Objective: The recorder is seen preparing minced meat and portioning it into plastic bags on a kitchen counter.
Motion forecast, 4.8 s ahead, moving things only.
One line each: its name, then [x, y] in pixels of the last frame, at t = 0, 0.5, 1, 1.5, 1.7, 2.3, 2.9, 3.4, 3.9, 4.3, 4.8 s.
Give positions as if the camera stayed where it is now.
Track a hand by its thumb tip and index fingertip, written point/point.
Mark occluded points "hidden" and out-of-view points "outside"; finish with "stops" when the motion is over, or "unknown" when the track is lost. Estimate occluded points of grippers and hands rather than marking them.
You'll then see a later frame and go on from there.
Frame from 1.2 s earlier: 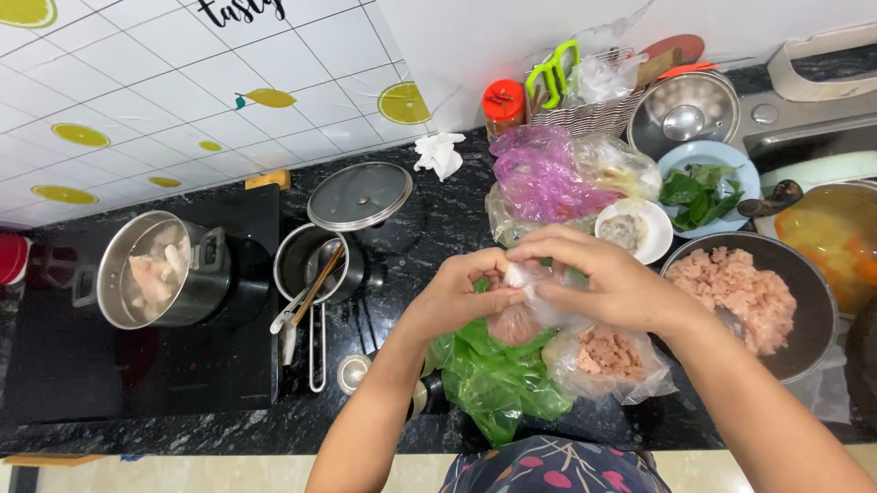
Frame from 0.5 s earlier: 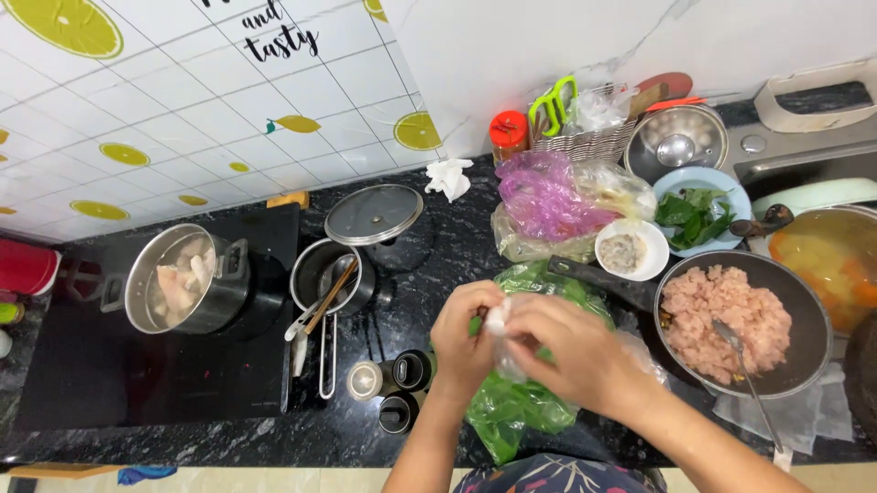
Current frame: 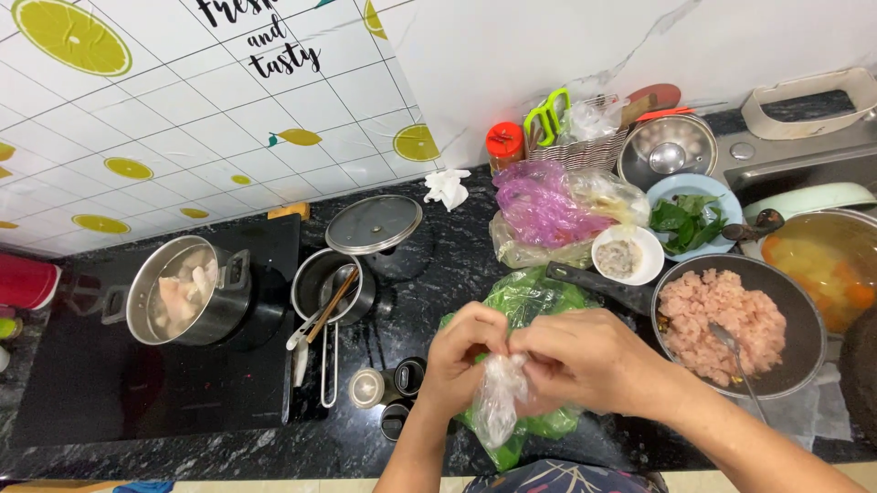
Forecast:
small knotted plastic bag of minced meat: [518, 390] [519, 398] [524, 377] [531, 393] [533, 395] [516, 356] [490, 367] [475, 365] stops
round wooden chopping board: [861, 379] [861, 379] [861, 379] [861, 379] [861, 379] [861, 379] [861, 379] [861, 379] [861, 379] outside outside
left hand: [512, 359]/[502, 348] [505, 364]/[497, 362] [515, 356]/[521, 302] [518, 355]/[515, 338] [521, 374]/[526, 346] [476, 331]/[487, 319] [481, 353]/[475, 336] [523, 366]/[532, 357] [717, 376]/[716, 377] outside [844, 325]/[821, 320]
right hand: [528, 365]/[525, 353] [529, 368]/[517, 348] [518, 355]/[523, 341] [520, 353]/[512, 330] [523, 372]/[528, 354] [529, 345]/[537, 296] [598, 332]/[594, 289] [747, 364]/[727, 345] outside outside outside

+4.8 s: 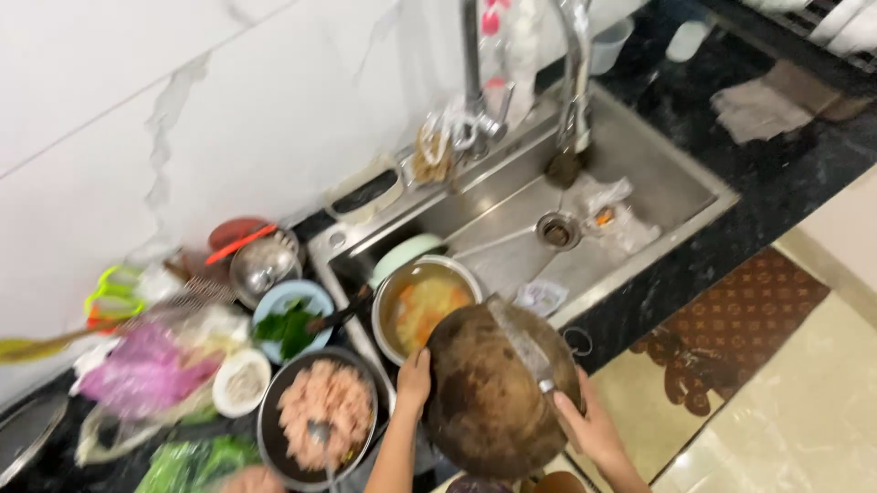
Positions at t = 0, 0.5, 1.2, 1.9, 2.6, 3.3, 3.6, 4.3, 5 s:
round wooden chopping board: [496, 390] [734, 233] [734, 170] [699, 192] [686, 200] [713, 170] stops
large knife with wooden handle: [534, 364] [784, 241] [798, 143] [742, 188] [738, 190] [776, 163] stops
left hand: [426, 344]/[427, 340] [621, 210]/[617, 203] [637, 173]/[629, 177] [612, 173]/[608, 177] [607, 170]/[603, 174] [626, 152]/[621, 157] [536, 180]/[546, 178] [541, 169]/[549, 181] [528, 174]/[517, 178]
right hand: [554, 392]/[571, 358] [805, 276]/[812, 263] [772, 193]/[798, 166] [775, 192]/[761, 173] [770, 194]/[768, 203] [819, 130]/[807, 121] [606, 84]/[596, 80] [530, 164]/[526, 170] [546, 183]/[543, 183]

